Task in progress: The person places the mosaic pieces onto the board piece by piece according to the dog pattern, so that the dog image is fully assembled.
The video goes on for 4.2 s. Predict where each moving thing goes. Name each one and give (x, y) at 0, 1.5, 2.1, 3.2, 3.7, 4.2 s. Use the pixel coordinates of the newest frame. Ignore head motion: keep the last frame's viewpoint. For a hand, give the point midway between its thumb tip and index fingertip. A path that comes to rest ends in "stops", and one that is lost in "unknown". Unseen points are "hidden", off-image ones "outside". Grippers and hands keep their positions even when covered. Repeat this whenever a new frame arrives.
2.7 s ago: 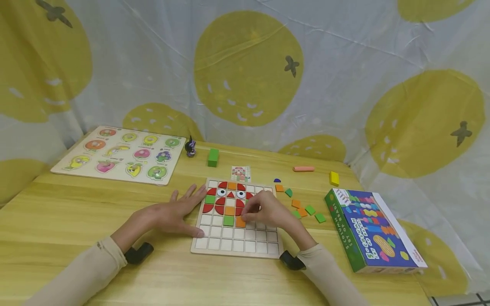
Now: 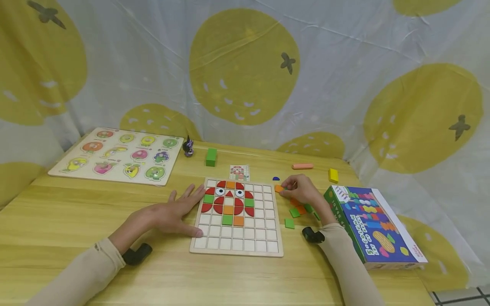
orange square tile: (279, 189) (249, 222) stops
right hand: (277, 191) (246, 221) (246, 221) (286, 189) (283, 192) (282, 193)

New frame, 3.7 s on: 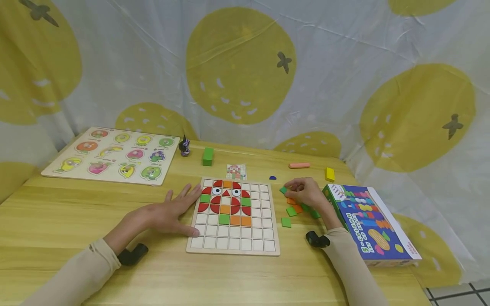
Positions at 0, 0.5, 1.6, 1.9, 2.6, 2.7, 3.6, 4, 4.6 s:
teal quarter-circle tile: (284, 190) (284, 192) hidden hidden (279, 196) (274, 198) (256, 223) (256, 223) (257, 218)
right hand: (280, 191) (279, 192) (279, 194) (282, 198) (275, 194) (271, 195) (252, 218) (252, 218) (253, 214)

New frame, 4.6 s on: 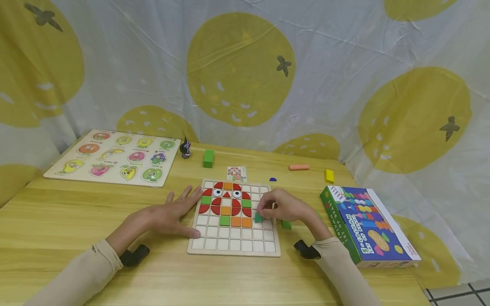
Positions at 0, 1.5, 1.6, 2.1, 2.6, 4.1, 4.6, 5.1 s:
right hand: (254, 215) (254, 228) (254, 227) (253, 225) (255, 224) (269, 185) (270, 188) (270, 190)

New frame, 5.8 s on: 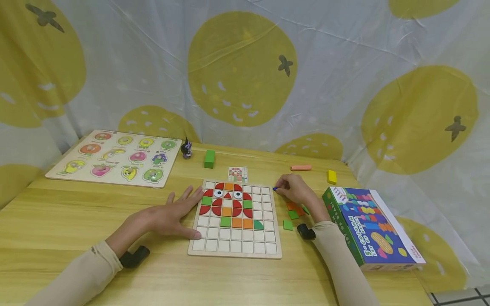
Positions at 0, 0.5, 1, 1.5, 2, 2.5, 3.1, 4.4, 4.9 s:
blue semicircle tile: (275, 189) (275, 190) (276, 189) (270, 213) (270, 225) stops
right hand: (271, 191) (273, 191) (273, 192) (267, 216) (265, 226) (263, 228) (263, 222) (288, 211) (287, 211)

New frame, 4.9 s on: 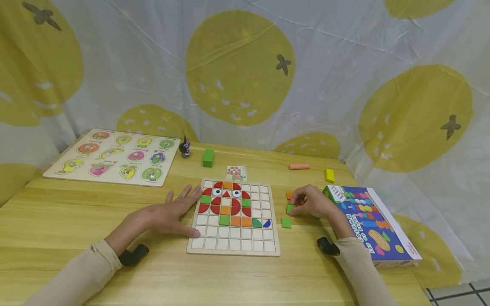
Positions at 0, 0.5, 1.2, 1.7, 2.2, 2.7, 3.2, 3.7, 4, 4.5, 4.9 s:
green square tile: (290, 209) (255, 217) (223, 231) stops
orange square tile: (289, 195) (289, 195) (289, 195) (289, 195) (289, 195) (290, 195) (290, 195) (291, 196) (291, 195) (276, 199) (244, 221)
right hand: (286, 209) (251, 214) (219, 231) (220, 232) (227, 223) (275, 194) (287, 195) (287, 197) (287, 197) (273, 198) (242, 217)

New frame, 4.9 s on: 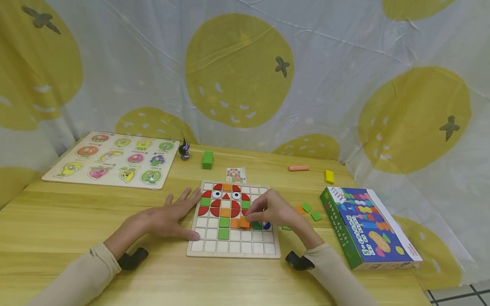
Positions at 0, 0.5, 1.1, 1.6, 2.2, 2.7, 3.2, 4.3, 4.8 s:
orange square tile: (244, 223) (235, 234) stops
orange square tile: (300, 210) (300, 210) (300, 210) (300, 210) (300, 210) (298, 209) (293, 208) (276, 208) (250, 232)
right hand: (242, 219) (231, 232) (231, 234) (238, 223) (286, 206) (292, 210) (288, 209) (271, 207) (246, 229)

